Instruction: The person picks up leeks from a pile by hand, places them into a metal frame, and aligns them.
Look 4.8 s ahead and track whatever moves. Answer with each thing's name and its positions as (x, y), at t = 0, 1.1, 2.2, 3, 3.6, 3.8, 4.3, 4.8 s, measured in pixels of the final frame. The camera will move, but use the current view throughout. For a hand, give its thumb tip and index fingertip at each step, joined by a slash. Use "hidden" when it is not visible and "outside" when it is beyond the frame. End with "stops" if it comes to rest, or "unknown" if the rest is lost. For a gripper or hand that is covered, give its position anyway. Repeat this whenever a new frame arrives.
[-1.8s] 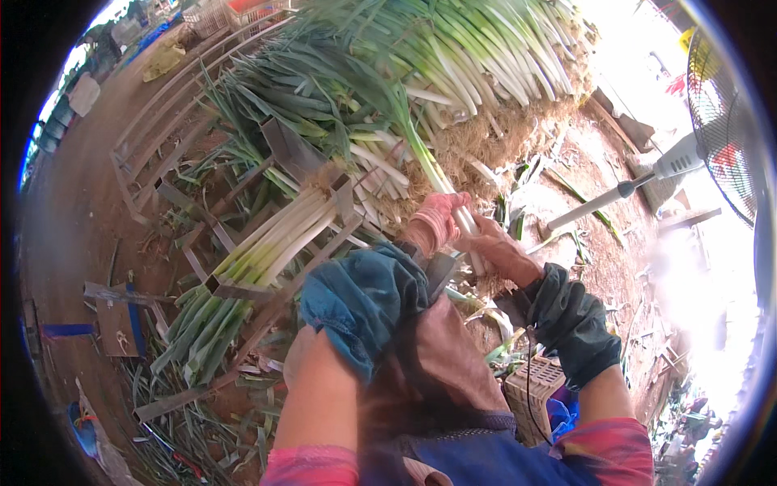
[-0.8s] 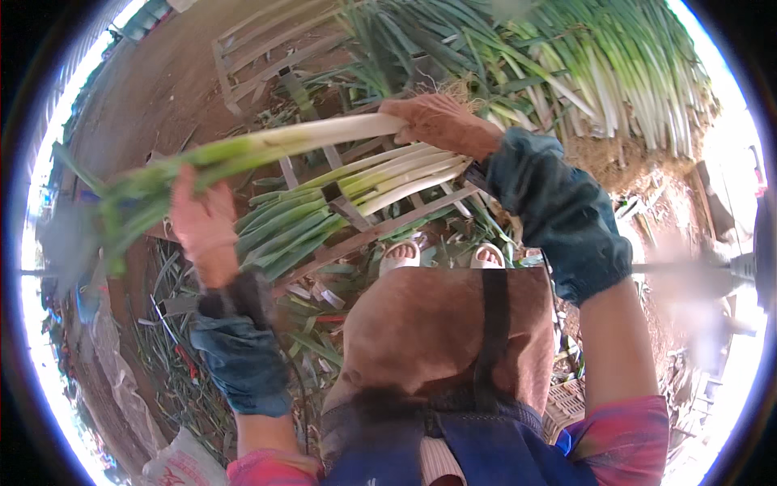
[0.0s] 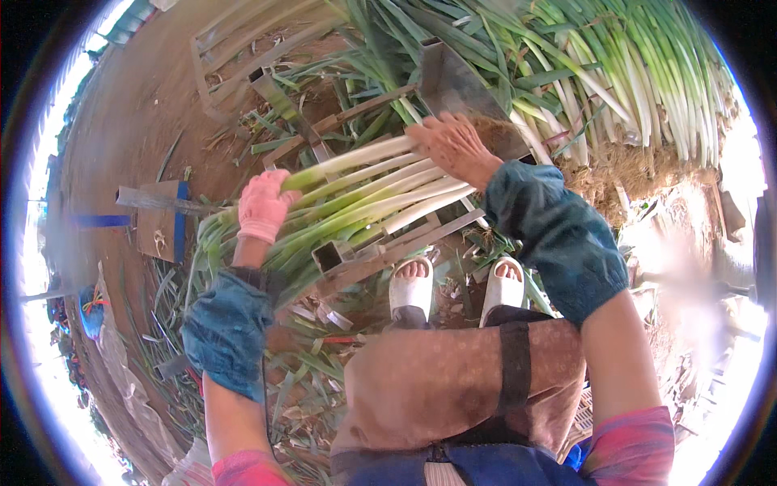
small bunch of leeks: (322, 171) (355, 179) (355, 179) hidden hidden hidden hidden hidden
pair of leeks: hidden (561, 51) (550, 91) (705, 229) (124, 279) (253, 176) (335, 161) (349, 162)
left hand: (298, 192)/(285, 173) (309, 202)/(302, 191) (311, 202)/(301, 187) (679, 208)/(672, 213) (168, 160)/(173, 138) (230, 180)/(239, 171) (326, 170)/(304, 163) (329, 177)/(310, 173)
right hand: (420, 146)/(418, 136) (615, 111)/(619, 100) (578, 188)/(575, 172) (694, 381)/(691, 330) (491, 147)/(470, 127) (390, 111)/(380, 104) (422, 127)/(416, 124) (392, 142)/(391, 132)

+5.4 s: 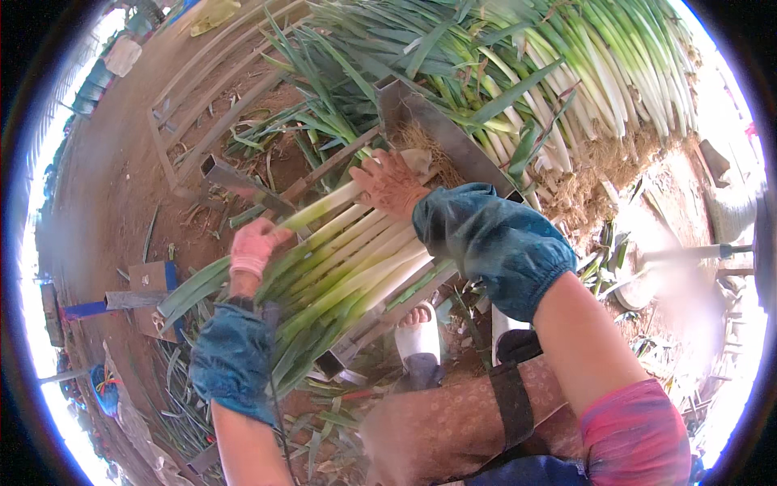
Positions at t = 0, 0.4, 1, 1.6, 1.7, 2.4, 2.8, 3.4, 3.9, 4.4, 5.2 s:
single leek with roots: (301, 219) (236, 216) (270, 303) (304, 219) (303, 220) (322, 227) (327, 219) (327, 219) (327, 219) (327, 219) hidden
left hand: (287, 230)/(273, 230) (207, 257)/(190, 249) (240, 345)/(209, 330) (291, 226)/(278, 224) (290, 226)/(277, 225) (324, 245)/(299, 225) (320, 242)/(297, 224) (307, 244)/(286, 225) (302, 245)/(279, 226) (303, 249)/(285, 227) (297, 254)/(280, 231)
right hand: (358, 196)/(351, 166) (425, 92)/(407, 112) (624, 175)/(623, 173) (368, 205)/(359, 173) (369, 202)/(361, 170) (367, 208)/(376, 188) (477, 135)/(452, 117) (504, 212)/(500, 210) (454, 242)/(455, 235) (475, 225)/(471, 216) (420, 225)/(415, 222)

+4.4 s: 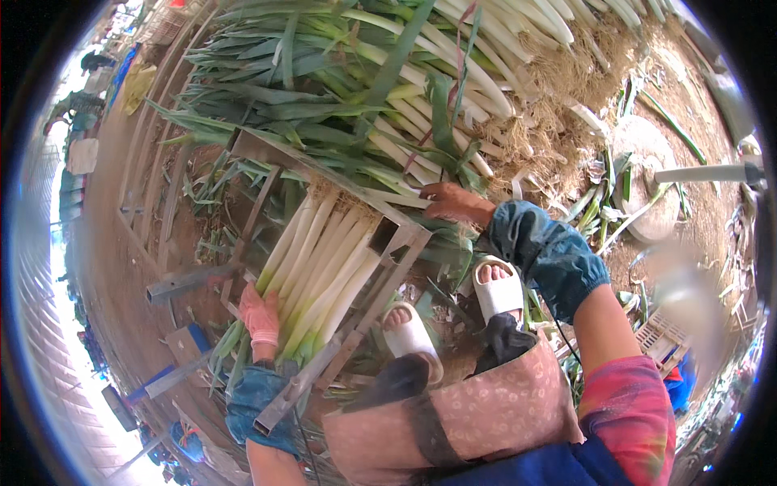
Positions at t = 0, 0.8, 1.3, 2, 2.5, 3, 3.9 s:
small bunch of slender leeks: (370, 193) hidden hidden (378, 196) (442, 204) (675, 393) (241, 377)
left hand: (273, 291)/(251, 278) (268, 297)/(248, 283) (272, 297)/(250, 282) (275, 290)/(250, 278) (187, 369)/(179, 337) (714, 416)/(719, 309) (266, 403)/(248, 391)
right hand: (425, 211)/(422, 198) (379, 220)/(376, 217) (384, 220)/(379, 213) (418, 233)/(411, 219) (607, 246)/(596, 230) unknown

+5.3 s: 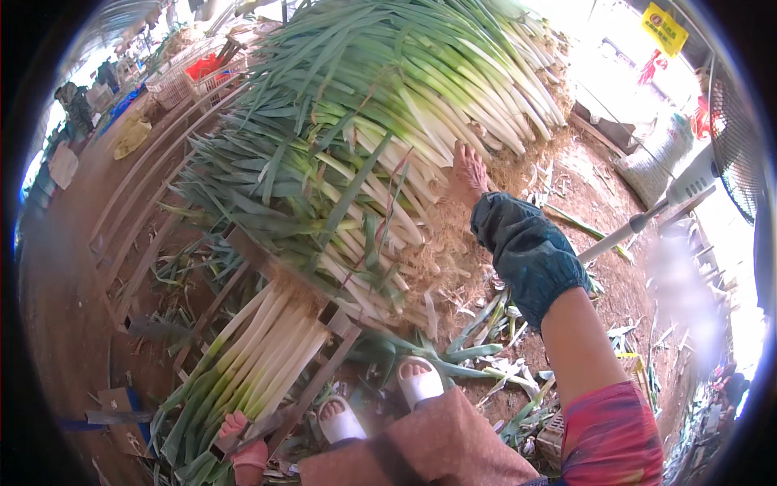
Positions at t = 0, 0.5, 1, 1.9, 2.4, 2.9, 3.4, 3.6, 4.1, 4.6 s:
bunch of three leeks: (407, 107) (403, 106) (395, 109) (488, 299) (497, 353) (532, 377) (534, 376) (536, 368) (562, 391) (579, 373)
left hand: (249, 418)/(239, 414) (252, 424)/(234, 416) (261, 427)/(240, 408) (443, 263)/(429, 260) (153, 208)/(154, 207) unknown
right hand: (441, 167)/(456, 141) (436, 153)/(444, 139) (430, 168)/(435, 151) (554, 394)/(546, 363) (567, 412)/(557, 394) (577, 417)/(560, 394) (603, 438)/(583, 414) (612, 434)/(591, 411) (605, 420)/(581, 406) (619, 390)/(597, 375)

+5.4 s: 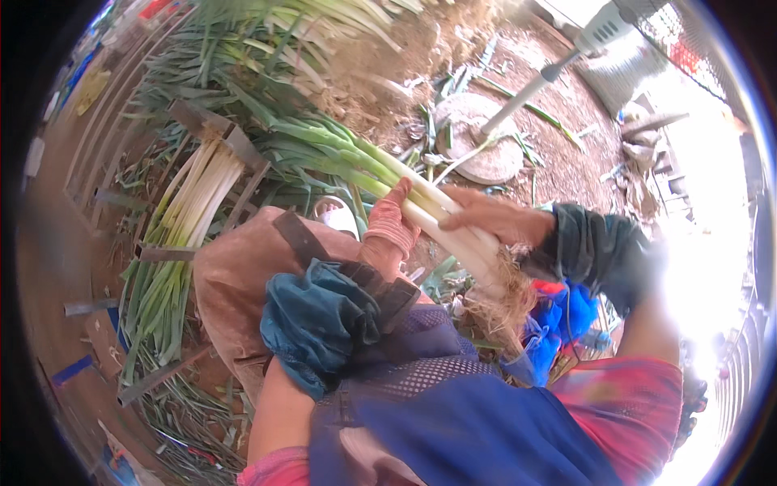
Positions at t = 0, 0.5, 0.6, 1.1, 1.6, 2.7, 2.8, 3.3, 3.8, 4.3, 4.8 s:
bunch of three leeks: (370, 170) (381, 160) (348, 136) (39, 258) (139, 220) (144, 199) (144, 199) (144, 199) (157, 209) (171, 206) hidden
single leek: hidden hidden hidden hidden hidden (125, 213) (110, 218) (155, 202) (160, 208) (168, 205) hidden
left hand: (402, 177)/(405, 178) (325, 120)/(351, 110) (280, 95)/(308, 83) unknown
right hand: (473, 224)/(448, 198) (507, 305)/(501, 235) (495, 273)/(487, 206) (136, 146)/(114, 142) (187, 151)/(185, 154) (167, 155)/(166, 152) (162, 154)/(158, 151) (183, 186)/(177, 178) (180, 180)/(173, 161) (182, 186)/(185, 172) (236, 67)/(235, 59)

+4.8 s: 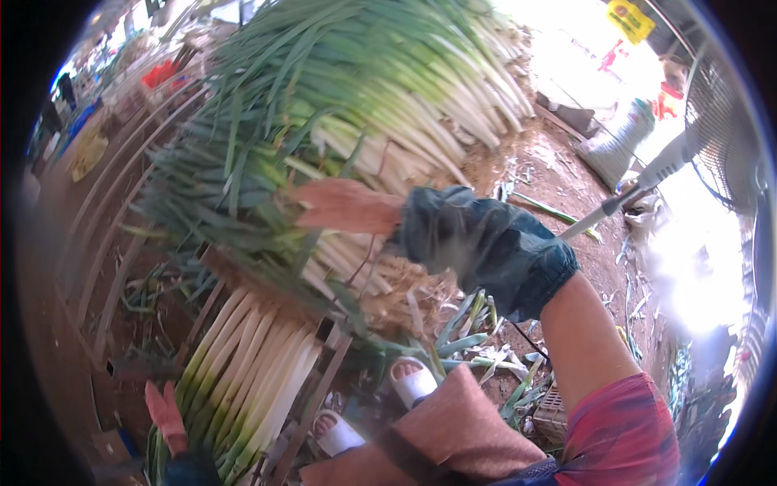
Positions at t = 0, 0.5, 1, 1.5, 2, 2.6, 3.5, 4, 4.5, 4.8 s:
bunch of thick leeks: hidden (401, 74) (404, 78) (406, 149) (459, 337) (118, 465) (211, 430) (217, 428) (223, 427) (222, 422)
left hand: (164, 383)/(149, 377) (176, 456)/(165, 447) (199, 469)/(177, 452) (299, 367)/(272, 338) (320, 250)/(362, 219) unknown
right hand: (307, 218)/(297, 200) (459, 134)/(470, 111) (457, 127)/(465, 113) (473, 266)/(447, 239) (574, 423)/(537, 394) (223, 396)/(186, 388) (271, 359)/(258, 359) (265, 343)/(254, 341) (299, 346)/(276, 338) (306, 342)/(278, 331)

